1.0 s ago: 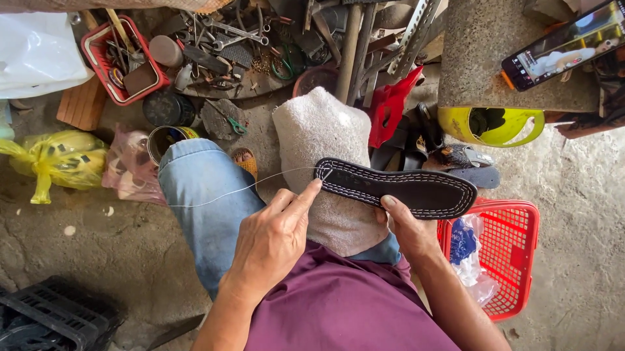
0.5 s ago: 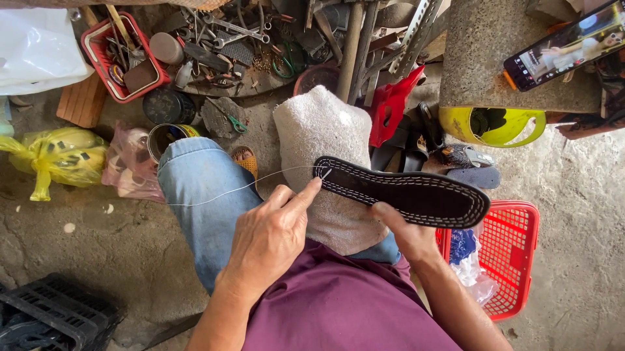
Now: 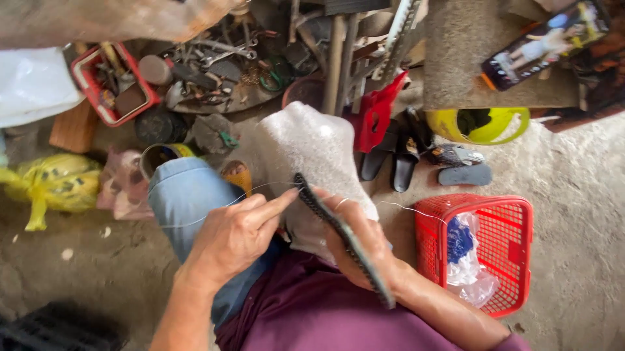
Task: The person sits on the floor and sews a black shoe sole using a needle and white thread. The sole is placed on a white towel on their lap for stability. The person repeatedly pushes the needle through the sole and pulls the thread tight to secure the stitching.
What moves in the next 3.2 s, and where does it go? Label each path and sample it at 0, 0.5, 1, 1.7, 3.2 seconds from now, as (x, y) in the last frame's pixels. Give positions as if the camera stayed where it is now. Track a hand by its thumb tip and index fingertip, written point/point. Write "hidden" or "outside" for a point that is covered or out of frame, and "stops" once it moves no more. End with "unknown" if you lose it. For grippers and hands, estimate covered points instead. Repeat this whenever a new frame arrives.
black shoe sole with white stitching: (344, 237) (335, 240) (287, 279) (281, 269) (281, 257)
needle with white thread: (269, 185) (279, 184) (256, 207) (255, 223) (216, 219)
left hand: (275, 218)/(295, 191) (279, 202)/(299, 184) (258, 232)/(265, 220) (244, 221)/(248, 212) (214, 236)/(173, 261)
right hand: (329, 225)/(322, 195) (318, 245)/(318, 197) (352, 205)/(366, 209) (298, 244)/(293, 249) (277, 208)/(243, 190)

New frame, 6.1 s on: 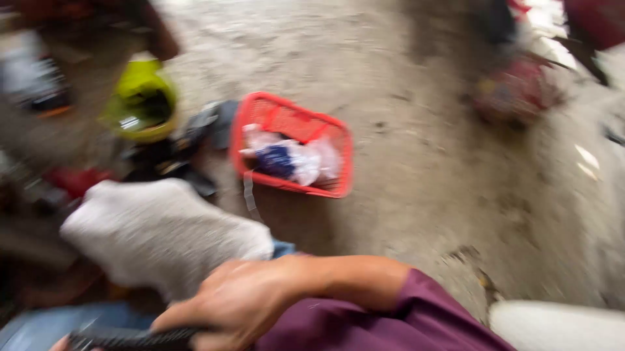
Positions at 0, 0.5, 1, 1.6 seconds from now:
black shoe sole with white stitching: (137, 339) (154, 329) (143, 306) (172, 270)
right hand: (200, 345)/(158, 330) (147, 343)/(157, 345) (133, 319)/(168, 332) (174, 284)/(167, 268)

